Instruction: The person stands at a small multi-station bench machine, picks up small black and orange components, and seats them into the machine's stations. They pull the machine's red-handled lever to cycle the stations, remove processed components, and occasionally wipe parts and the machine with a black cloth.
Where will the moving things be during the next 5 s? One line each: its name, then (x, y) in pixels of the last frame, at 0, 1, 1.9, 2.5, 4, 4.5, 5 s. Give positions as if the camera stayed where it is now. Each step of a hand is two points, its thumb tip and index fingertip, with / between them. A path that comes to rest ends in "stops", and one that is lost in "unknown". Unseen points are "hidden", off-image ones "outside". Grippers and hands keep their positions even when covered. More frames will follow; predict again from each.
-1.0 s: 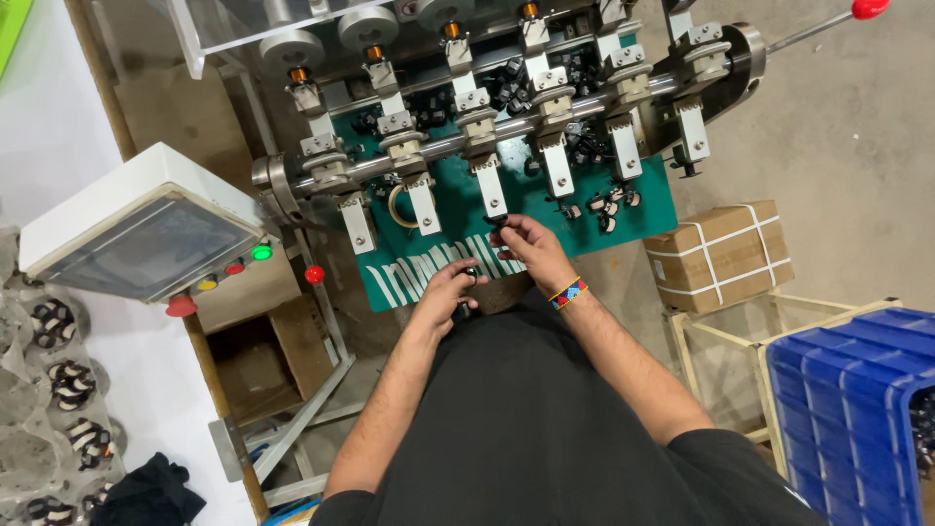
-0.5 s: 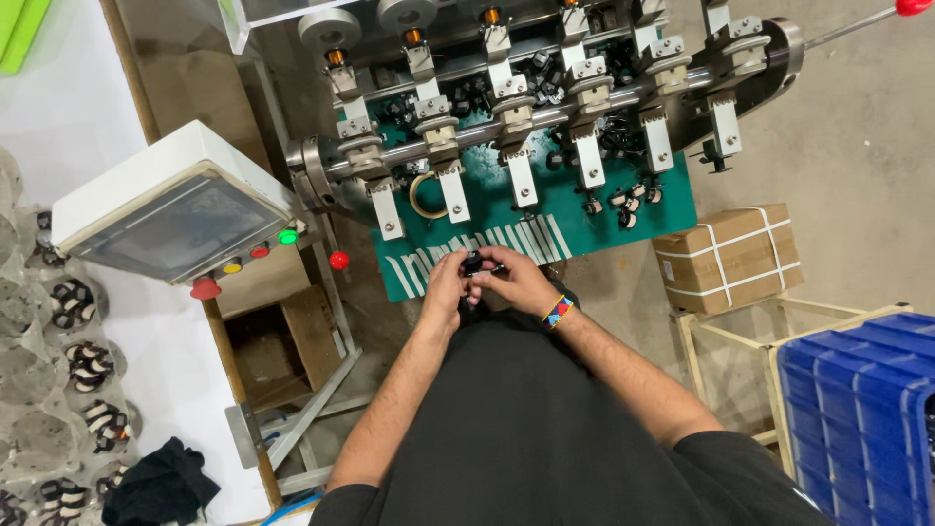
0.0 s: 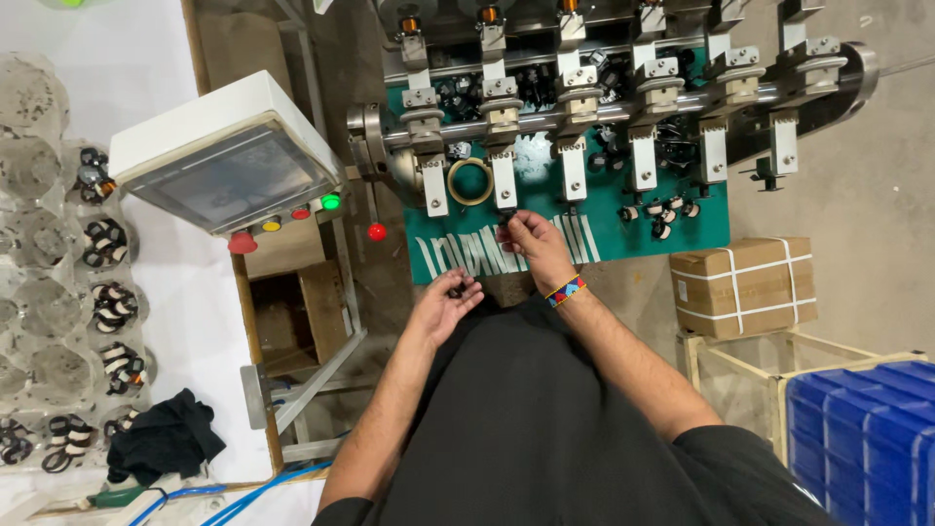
black plastic bobbin: (456, 291) (439, 226) stops
bunch of taped black coils: (665, 213) (665, 213) (666, 211) (642, 206) (360, 501) hidden hidden
left hand: (455, 274)/(462, 270) (408, 264)/(418, 265) (427, 348)/(431, 378) (508, 353)/(494, 365) outside (233, 415)/(167, 434) (189, 427)/(187, 426)
right hand: (514, 220)/(505, 221) (454, 224)/(444, 227) (670, 190)/(714, 186) (638, 224)/(640, 195) outside (468, 387)/(447, 355) (555, 403)/(558, 378)

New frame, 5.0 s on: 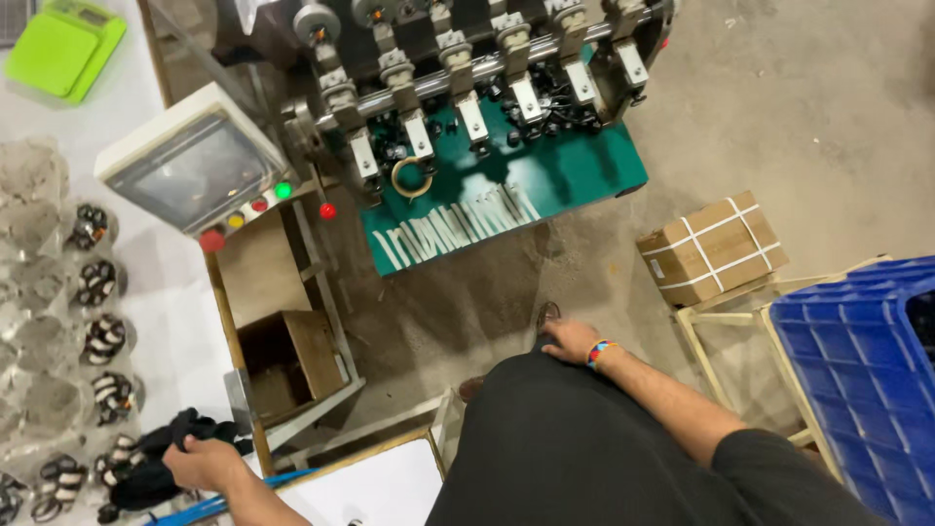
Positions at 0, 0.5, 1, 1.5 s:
black cloth: (172, 457) (486, 296) (561, 222) (539, 237)
left hand: (176, 433)/(175, 435) (437, 320)/(421, 305) (530, 221)/(560, 202) (541, 247)/(548, 241)
right hand: (536, 350)/(535, 328) (434, 284)/(432, 300) (577, 226)/(595, 181) (558, 206)/(554, 215)

